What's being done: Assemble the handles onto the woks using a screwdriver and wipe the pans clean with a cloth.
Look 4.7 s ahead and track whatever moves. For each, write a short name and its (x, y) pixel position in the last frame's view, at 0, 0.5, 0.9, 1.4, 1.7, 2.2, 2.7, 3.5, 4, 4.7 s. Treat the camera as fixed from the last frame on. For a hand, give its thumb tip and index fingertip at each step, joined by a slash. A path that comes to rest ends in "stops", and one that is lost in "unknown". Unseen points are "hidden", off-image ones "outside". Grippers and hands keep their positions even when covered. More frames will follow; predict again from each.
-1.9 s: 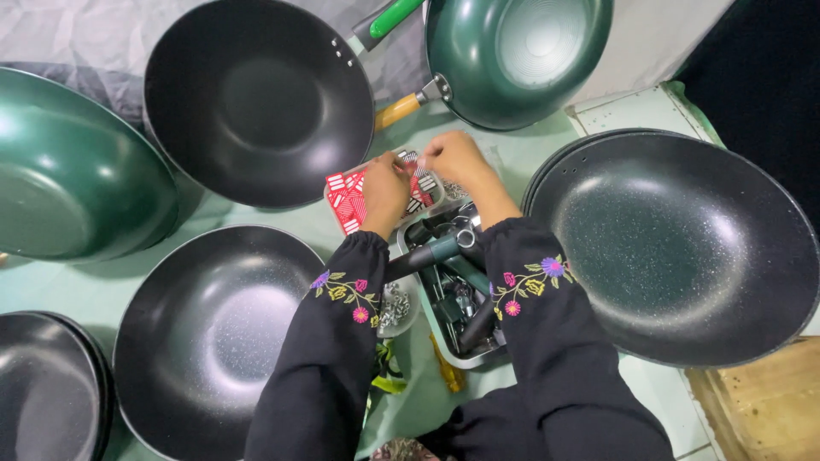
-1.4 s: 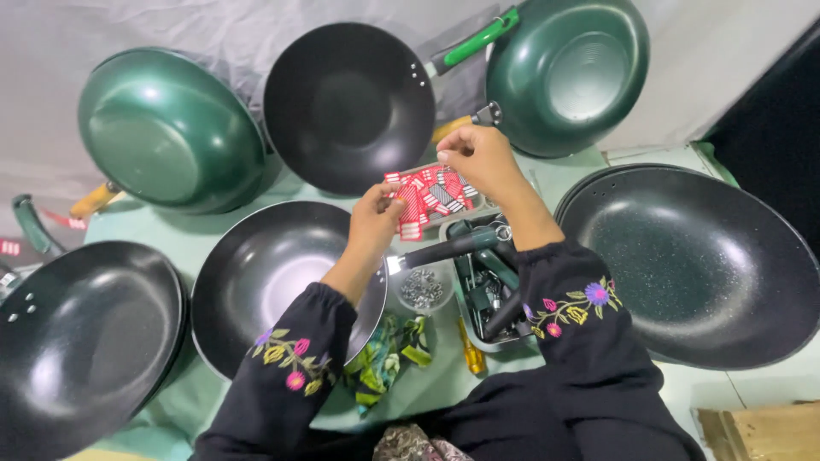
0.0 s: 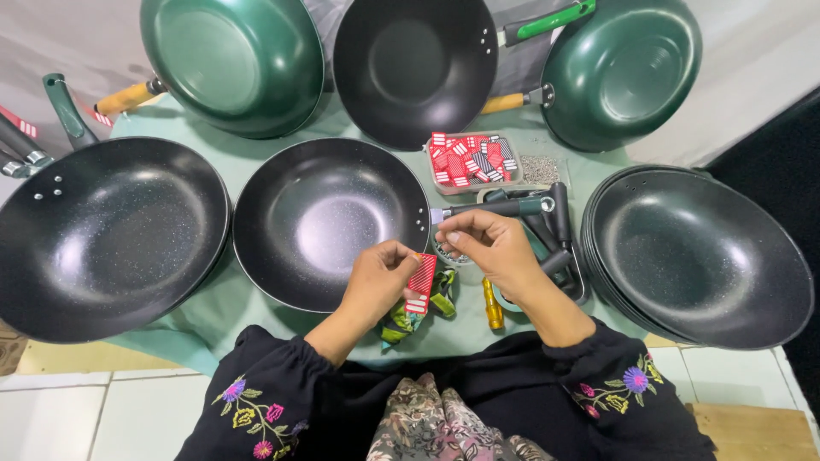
left hand: (418, 261)/(421, 263) (416, 262)/(421, 264) (415, 262)/(419, 264) (415, 263)/(420, 267) (416, 263)/(421, 266) (418, 261)/(421, 265) (416, 261)/(418, 262) (422, 260)/(419, 249) (408, 259)/(421, 249) (421, 258)/(438, 245)
right hand: (447, 235)/(440, 226) (434, 247)/(425, 237) (431, 247)/(422, 240) (431, 249)/(422, 242) (429, 250)/(421, 245) (431, 250)/(420, 245) (432, 252)/(416, 246) (422, 258)/(416, 241) (434, 242)/(427, 238) (447, 235)/(439, 233)

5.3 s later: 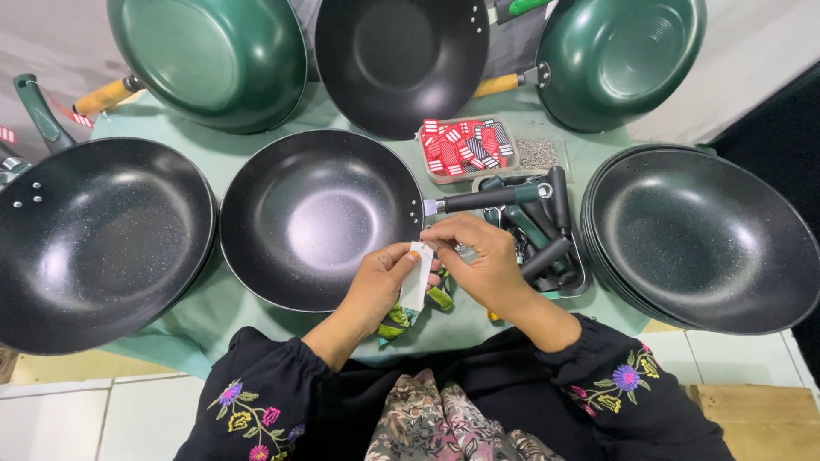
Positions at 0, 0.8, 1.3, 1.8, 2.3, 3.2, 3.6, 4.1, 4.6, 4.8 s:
red and white hang tag: (415, 277) (417, 279) (418, 279) (417, 278) (416, 279) (416, 277) (415, 276) (403, 268) (409, 261) (405, 253)
left hand: (419, 254)/(431, 249) (421, 257)/(433, 250) (420, 258)/(432, 251) (420, 258)/(432, 251) (419, 257)/(432, 251) (419, 257)/(429, 248) (419, 252)/(422, 237) (410, 242)/(412, 230) stops
right hand: (432, 238)/(421, 237) (432, 236)/(421, 235) (432, 237)/(420, 236) (433, 234)/(423, 235) (431, 241)/(421, 240) (432, 243)/(418, 241) (427, 243)/(414, 240) (417, 246)/(414, 234) (427, 227)/(431, 215) (422, 234)/(430, 210)

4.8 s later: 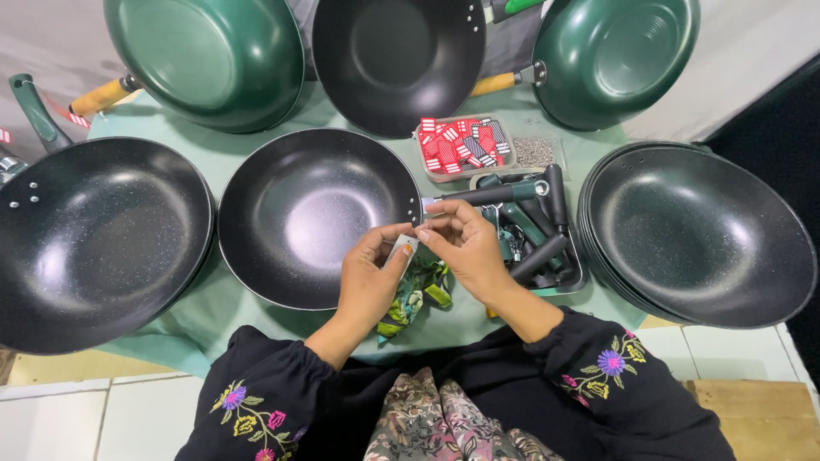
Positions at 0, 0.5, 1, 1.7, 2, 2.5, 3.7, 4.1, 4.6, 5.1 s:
red and white hang tag: (402, 254) (417, 247) (410, 258) (424, 254) (438, 260) (499, 250) (533, 211) hidden hidden hidden
small metal ball chain: (415, 232) (413, 232) (413, 235) (419, 242) (429, 242) (507, 227) (536, 199) (536, 202) (535, 204) hidden
left hand: (406, 249)/(409, 227) (403, 242)/(410, 229) (404, 242)/(407, 231) (412, 253)/(410, 236) (418, 253)/(417, 246) (497, 235)/(493, 229) (533, 199)/(534, 197) (532, 202)/(532, 199) stops
right hand: (419, 234)/(427, 210) (417, 231)/(419, 221) (419, 236)/(421, 225) (421, 238)/(424, 227) (435, 230)/(435, 216) (520, 216)/(521, 210) (535, 201)/(531, 198) (541, 202)/(535, 199) (531, 206)/(528, 204) (531, 206)/(525, 202)

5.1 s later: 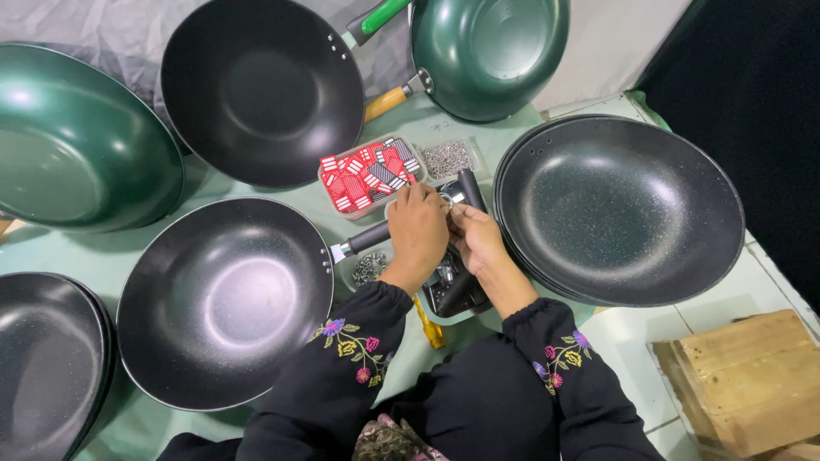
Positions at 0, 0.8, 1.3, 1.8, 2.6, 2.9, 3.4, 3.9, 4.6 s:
left hand: (445, 212)/(437, 208) (438, 206)/(433, 207) (443, 204)/(441, 204) (445, 206)/(442, 201) (442, 205)/(445, 188) stops

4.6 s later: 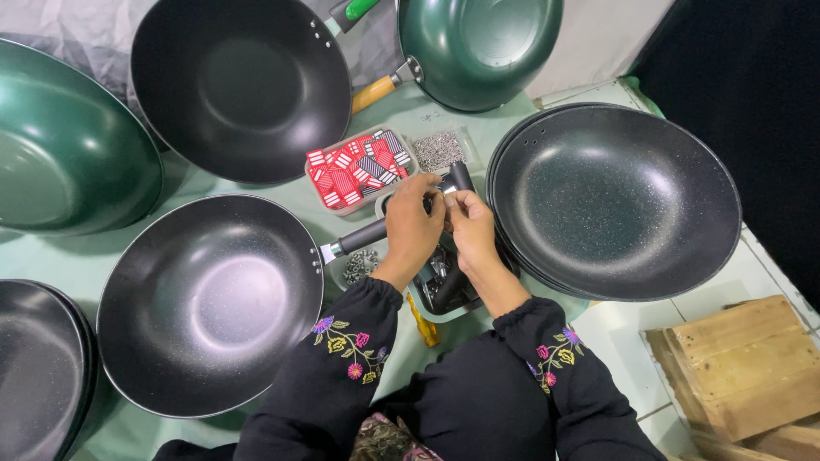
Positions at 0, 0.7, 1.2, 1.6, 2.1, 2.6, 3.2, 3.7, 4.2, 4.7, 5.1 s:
red and white hang tag: hidden hidden (426, 239) (434, 246) (393, 243) (393, 243) (393, 243) (393, 243) hidden hidden hidden
small metal ball chain: hidden (443, 204) (444, 205) (436, 207) (424, 209) (424, 209) hidden hidden hidden hidden hidden
green patterned cloth: hidden hidden (346, 322) (346, 322) (346, 322) (332, 341) (334, 310) (270, 261) (297, 244) (235, 225) (258, 305)
left hand: (438, 199)/(439, 181) (437, 198)/(437, 187) (368, 220)/(368, 207) (276, 275)/(277, 262) (289, 295)/(292, 284) (309, 316)/(311, 308) (307, 329)/(306, 288) (246, 273)/(232, 261) (292, 271)/(302, 258) (229, 232)/(228, 227) (264, 301)/(241, 288)
right hand: (447, 197)/(443, 201) (425, 211)/(443, 194) (444, 228)/(451, 194) (444, 233)/(454, 194) (329, 269)/(329, 263) (348, 313)/(349, 307) (333, 283)/(321, 275) (334, 225)/(330, 208) (373, 223)/(361, 208) (376, 224)/(365, 210) (376, 227)/(367, 214)

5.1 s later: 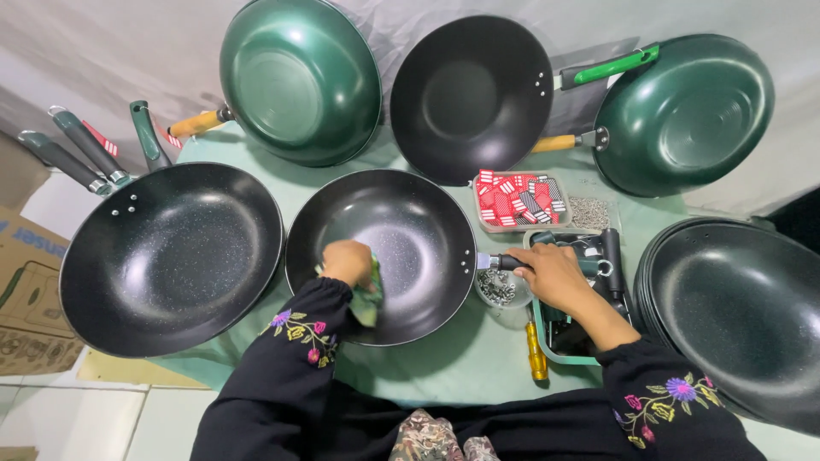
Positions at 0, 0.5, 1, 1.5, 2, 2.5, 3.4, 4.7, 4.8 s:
green patterned cloth: (360, 289) (425, 239) (348, 225) (398, 315) (407, 228) (341, 272) (382, 225) (402, 232) (382, 225)
left hand: (372, 289)/(357, 269) (423, 261)/(428, 252) (364, 236)/(358, 234) (402, 304)/(398, 295) (407, 260)/(415, 230) (363, 274)/(354, 278) (394, 234)/(393, 218) (401, 248)/(412, 229) (388, 237)/(394, 220)

